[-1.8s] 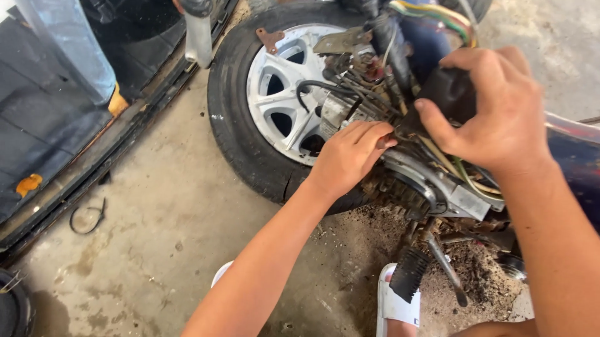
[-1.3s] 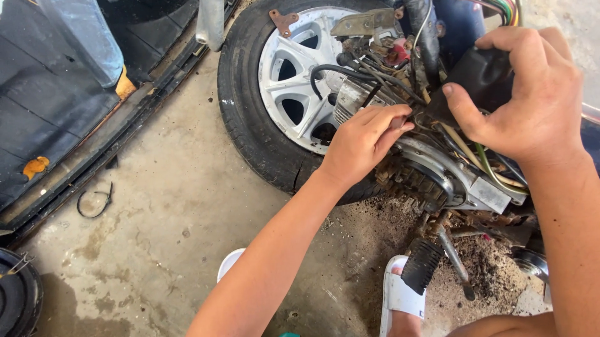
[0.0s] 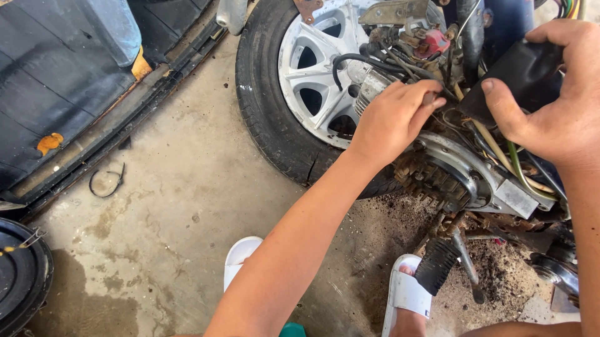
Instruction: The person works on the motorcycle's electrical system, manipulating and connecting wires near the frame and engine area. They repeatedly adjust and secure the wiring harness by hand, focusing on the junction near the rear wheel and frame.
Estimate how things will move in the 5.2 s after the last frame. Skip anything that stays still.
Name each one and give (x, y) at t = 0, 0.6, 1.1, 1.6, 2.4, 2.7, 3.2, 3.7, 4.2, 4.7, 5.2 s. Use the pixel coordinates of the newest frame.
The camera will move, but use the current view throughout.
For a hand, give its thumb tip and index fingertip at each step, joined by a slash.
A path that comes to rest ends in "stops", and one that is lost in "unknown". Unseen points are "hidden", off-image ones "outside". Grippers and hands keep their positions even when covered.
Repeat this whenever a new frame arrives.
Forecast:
small orange-handled screwdriver: (430, 98) (436, 107) (425, 109) (433, 100) (444, 99) (420, 122) (442, 112) (451, 92) (430, 109) (441, 96) (440, 96)
left hand: (440, 107)/(438, 90) (441, 114)/(451, 96) (428, 116)/(439, 99) (440, 115)/(434, 103) (445, 114)/(443, 101) (422, 122)/(440, 113) (443, 119)/(449, 103) (456, 107)/(442, 105) (434, 116)/(445, 100) (442, 108)/(441, 99) (442, 115)/(430, 113)

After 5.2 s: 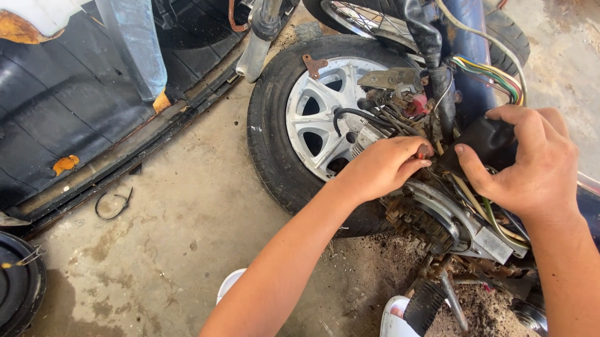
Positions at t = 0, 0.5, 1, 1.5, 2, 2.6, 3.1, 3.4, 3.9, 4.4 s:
small orange-handled screwdriver: (424, 152) (425, 145) (401, 157) (414, 146) (422, 170) (416, 154) (428, 160) (411, 154) (415, 162) (419, 166)
left hand: (425, 168)/(416, 165) (430, 159)/(418, 156) (407, 166)/(415, 150) (421, 160)/(425, 154) (428, 180)/(423, 176) (426, 167)/(417, 158) (437, 176)/(427, 166) (424, 169)/(413, 163) (425, 177)/(408, 174) (426, 181)/(410, 175)
right hand: (461, 146)/(496, 119) (461, 146)/(495, 118) (462, 148)/(492, 121) (463, 148)/(491, 121) (466, 149)/(491, 121) (464, 147)/(485, 121) stops

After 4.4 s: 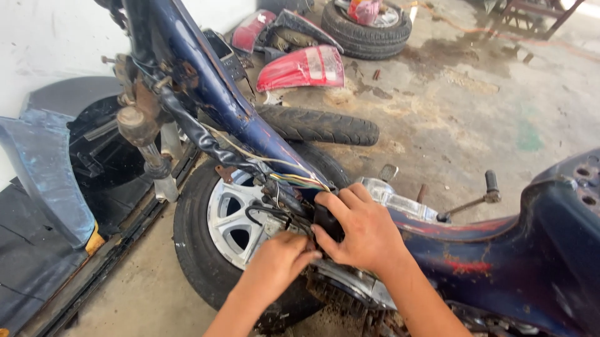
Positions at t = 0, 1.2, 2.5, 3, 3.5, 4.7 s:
small orange-handled screwdriver: (309, 244) (293, 226) (302, 240) (309, 240) (302, 239) (309, 250)
left hand: (318, 256)/(307, 254) (305, 238)/(299, 232) (310, 246)/(307, 234) (313, 248)/(310, 235) (310, 250)/(306, 242) (321, 263)/(314, 251)

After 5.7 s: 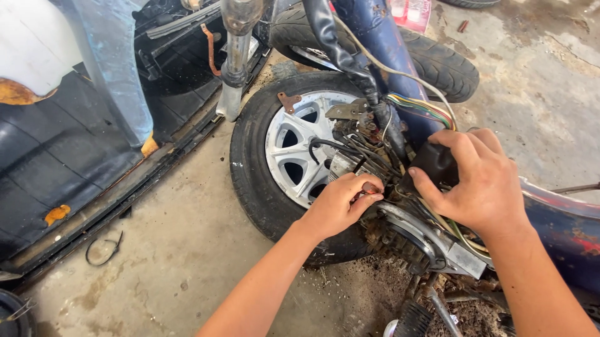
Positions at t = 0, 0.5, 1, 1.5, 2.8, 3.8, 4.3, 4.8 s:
small orange-handled screwdriver: (370, 188) (365, 179) (360, 175) (382, 192) (383, 184) (389, 178) (387, 183) (381, 173)
left hand: (377, 195)/(380, 188) (374, 185)/(381, 177) (372, 184)/(376, 179) (390, 196)/(393, 187) (388, 192)/(389, 182) (394, 190)/(390, 179) (388, 192)/(388, 180) (385, 186)/(385, 174)
right hand: (418, 168)/(438, 142) (419, 169)/(439, 142) (416, 168)/(436, 144) (417, 169)/(437, 143) (417, 168)/(441, 140) (416, 168)/(437, 141) (413, 175)/(430, 143) (411, 170)/(424, 143)

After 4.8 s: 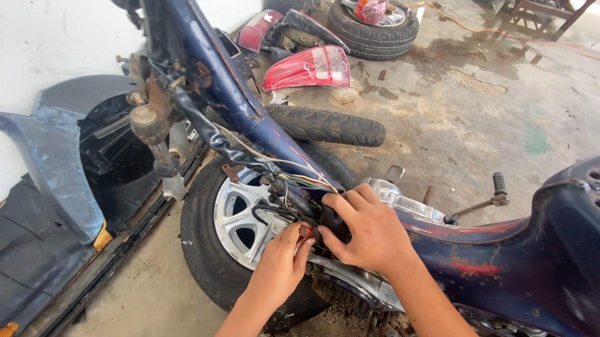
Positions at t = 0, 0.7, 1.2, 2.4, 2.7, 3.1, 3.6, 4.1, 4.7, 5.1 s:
small orange-handled screwdriver: (307, 231) (306, 222) (300, 224) (308, 234) (307, 239) (311, 234) (315, 240) (295, 231) (281, 223) (288, 227)
left hand: (311, 242)/(312, 230) (310, 232)/(313, 231) (303, 232)/(307, 230) (315, 243)/(313, 232) (316, 241)/(314, 232) (319, 239)/(316, 233) (319, 249)/(319, 242) (308, 237)/(303, 235) (298, 229)/(293, 227) (298, 233)/(299, 225)

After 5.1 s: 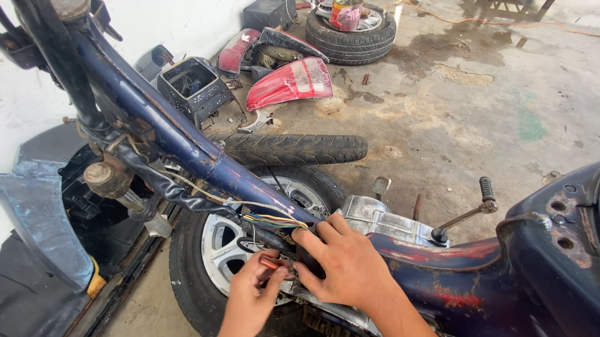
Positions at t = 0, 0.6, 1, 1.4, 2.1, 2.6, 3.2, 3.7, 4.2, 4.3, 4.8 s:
small orange-handled screwdriver: (271, 262) (276, 261) (272, 260) (267, 260) (278, 266) (294, 273) (286, 269) (299, 279) (290, 269) (294, 276) (292, 273)
left hand: (282, 267)/(283, 257) (288, 267)/(284, 264) (287, 265)/(282, 262) (281, 265)/(278, 264) (290, 271)/(286, 264) (302, 281)/(301, 271) (295, 280)/(295, 267) (305, 285)/(304, 277) (298, 279)/(296, 268) (301, 281)/(302, 273) (299, 281)/(297, 265)

